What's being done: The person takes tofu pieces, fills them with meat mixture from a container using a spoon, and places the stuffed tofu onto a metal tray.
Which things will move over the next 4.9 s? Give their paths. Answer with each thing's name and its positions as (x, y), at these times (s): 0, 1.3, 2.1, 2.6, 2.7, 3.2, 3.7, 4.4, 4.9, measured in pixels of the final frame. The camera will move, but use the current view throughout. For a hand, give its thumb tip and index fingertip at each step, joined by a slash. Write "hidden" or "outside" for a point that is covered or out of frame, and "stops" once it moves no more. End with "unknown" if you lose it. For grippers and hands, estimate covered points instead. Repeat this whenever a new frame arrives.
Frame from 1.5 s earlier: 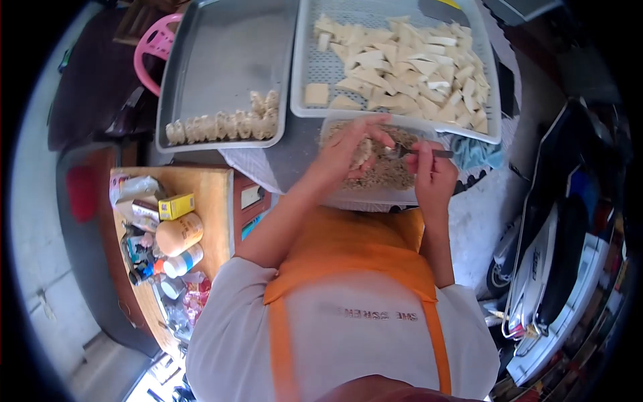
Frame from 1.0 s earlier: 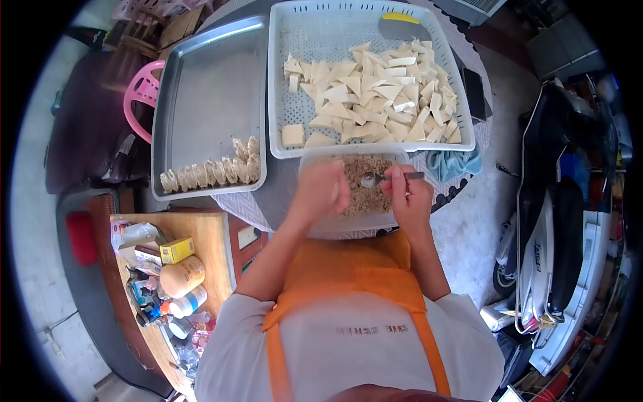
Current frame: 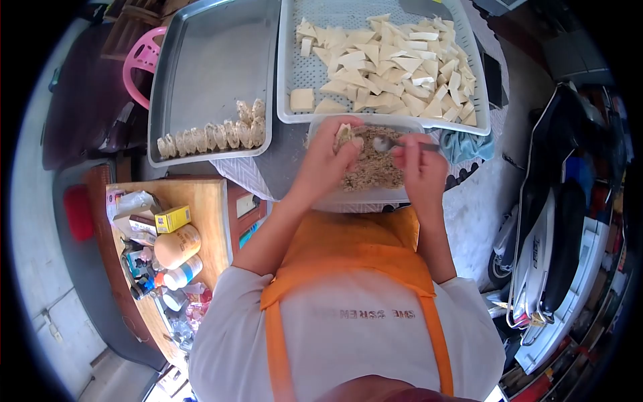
metal spoon: (400, 146) (392, 160) (400, 159) stops
tofu piece: (344, 137) (355, 142) (347, 147) (342, 151) (341, 152) (360, 145) (352, 143) hidden hidden
left hand: (359, 142)/(358, 125) (363, 139)/(369, 142) (348, 128)/(349, 155) (339, 125)/(346, 153) (339, 118)/(348, 147) (354, 117)/(372, 117) (342, 120)/(359, 121) (355, 127)/(361, 115) (339, 127)/(339, 156)
right hand: (407, 141)/(397, 146) (406, 151)/(399, 153) (405, 149)/(400, 156) (401, 150)/(399, 156) (402, 150)/(399, 156) (402, 150)/(399, 156) (401, 151)/(399, 156) (400, 153)/(402, 165) (400, 158)/(400, 167)

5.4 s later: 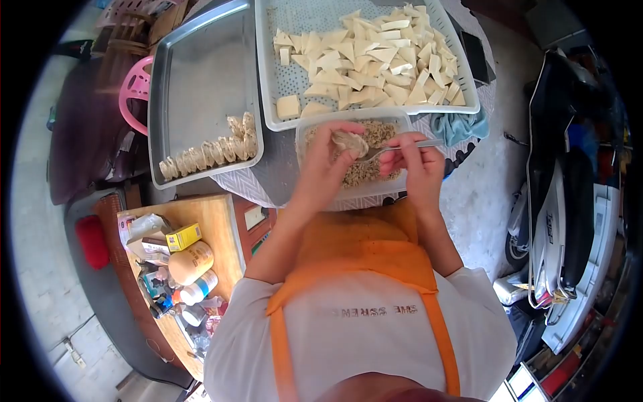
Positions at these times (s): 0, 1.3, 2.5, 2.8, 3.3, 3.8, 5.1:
tofu piece: (350, 144) (332, 151) (325, 143) (346, 140) (327, 149) (331, 149) hidden
left hand: (356, 151)/(354, 129) (318, 122)/(353, 136) (314, 120)/(328, 130) (351, 143)/(351, 125) (321, 118)/(338, 137) (314, 118)/(347, 131) (323, 118)/(328, 147)
right hand: (405, 138)/(392, 143) (415, 129)/(398, 136) (395, 143)/(387, 146) (415, 132)/(400, 138) (401, 139)/(392, 142) (395, 142)/(387, 146) (394, 143)/(390, 148)

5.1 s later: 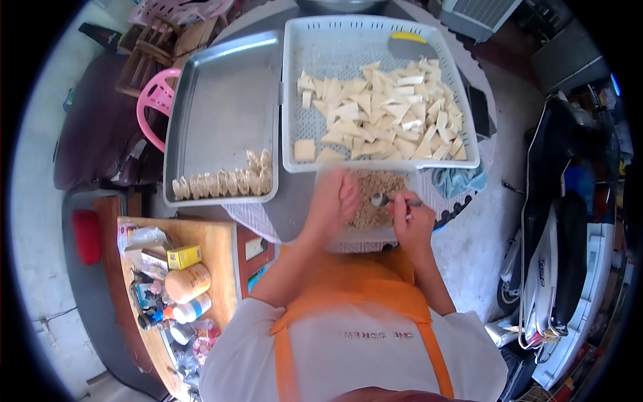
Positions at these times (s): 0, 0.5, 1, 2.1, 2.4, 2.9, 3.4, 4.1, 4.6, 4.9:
metal spoon: (394, 201) (440, 175) (428, 128) (417, 207) (418, 184) (415, 196) (417, 197) (417, 198) stops
tofu piece: hidden hidden hidden hidden hidden (333, 177) (355, 178) (355, 188) (355, 178) (357, 181)
left hand: (340, 167)/(341, 195) (282, 157)/(290, 180) (299, 146)/(305, 163) (326, 183)/(311, 194) (315, 169)/(308, 186) (308, 145)/(345, 157) (337, 149)/(358, 146) (343, 157)/(361, 165) (340, 157)/(360, 161) (345, 164)/(356, 183)
right hand: (399, 196)/(395, 200) (444, 183)/(442, 173) (430, 139)/(430, 135) (424, 214)/(414, 209) (425, 188)/(415, 180) (427, 204)/(415, 194) stops

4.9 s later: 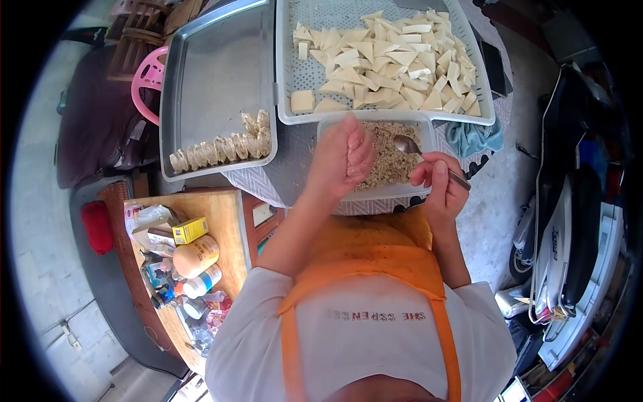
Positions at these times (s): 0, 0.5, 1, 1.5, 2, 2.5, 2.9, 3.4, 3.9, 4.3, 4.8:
metal spoon: (427, 160) (418, 162) (444, 152) (416, 162) (406, 179) (454, 201) (459, 199) (398, 179) (408, 168) (404, 168) (403, 165)
clear plastic container of meat filling: (376, 157) (376, 157) (376, 157) (376, 157) (377, 157) (425, 165) (426, 169) (372, 156) stops
tofu piece: (362, 136) (367, 141) (371, 138) (360, 140) (349, 143) (330, 145) (315, 147) (296, 150) (309, 150) (226, 108) (233, 126)
left hand: (346, 117)/(359, 138) (364, 122)/(375, 116) (377, 147)/(386, 130) (352, 121)/(358, 154) (345, 116)/(364, 112) (263, 116)/(278, 144) (278, 116)/(295, 141) (285, 115)/(298, 144) (287, 113)/(330, 129) (235, 90)/(240, 89) (238, 113)/(242, 115)
right hand: (440, 162)/(426, 155) (431, 159)/(416, 161) (468, 149)/(449, 150) (422, 159)/(413, 159) (392, 196)/(403, 188) (424, 193)/(459, 204) (428, 195)/(466, 209) (383, 186)/(402, 190) (411, 169)/(410, 178) (402, 162)/(404, 171) (403, 160)/(404, 167)

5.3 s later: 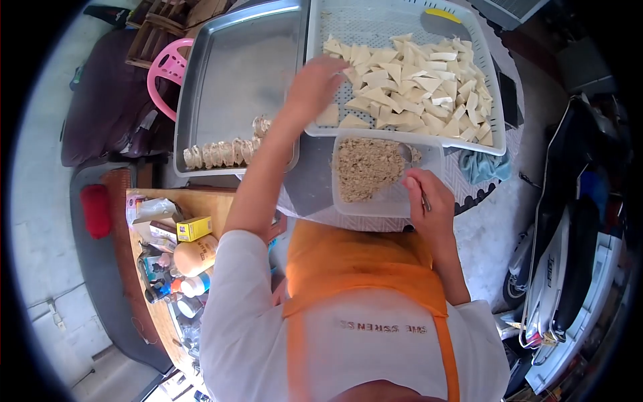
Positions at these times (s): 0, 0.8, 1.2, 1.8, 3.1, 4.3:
metal spoon: (416, 181) (419, 176) (418, 182) (394, 192) (405, 172) (450, 182)
tofu piece: hidden (373, 82) (359, 133) (378, 158) (382, 161) (367, 149)
left hand: (344, 77)/(345, 65) (366, 92)/(378, 78) (363, 136)/(371, 118) (373, 163)/(392, 148) (385, 169)/(396, 157) (372, 154)/(379, 144)
right hand: (411, 181)/(411, 176) (416, 183)/(413, 177) (423, 189)/(415, 187) (389, 191)/(387, 190) (400, 164)/(393, 175) (462, 173)/(445, 188)

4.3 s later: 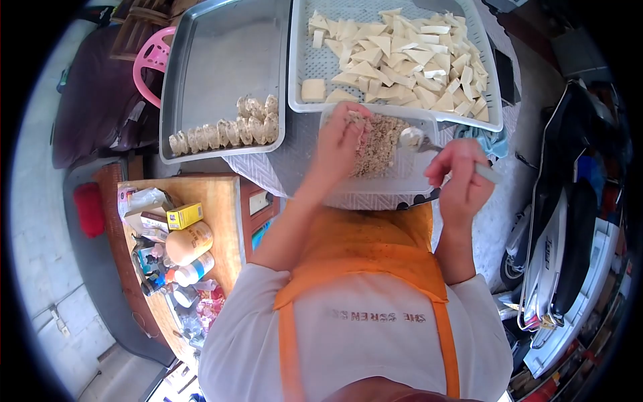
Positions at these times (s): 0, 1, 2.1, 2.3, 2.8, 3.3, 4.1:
metal spoon: (445, 154) (399, 148) (426, 141) (431, 140) (422, 147) (426, 146) (400, 155)
tofu piece: (355, 123) (352, 123) (365, 130) (362, 135) (365, 140) (368, 145) (364, 136)
left hand: (361, 128)/(368, 117) (327, 98)/(360, 107) (377, 143)/(379, 118) (379, 140)/(382, 118) (363, 122)/(366, 150) (375, 131)/(389, 138) (348, 114)/(379, 127)
right hand: (458, 144)/(440, 160) (422, 140)/(404, 150) (450, 132)/(431, 142) (455, 132)/(437, 141) (441, 137)/(423, 147) (443, 139)/(426, 147) (404, 146)/(394, 157)

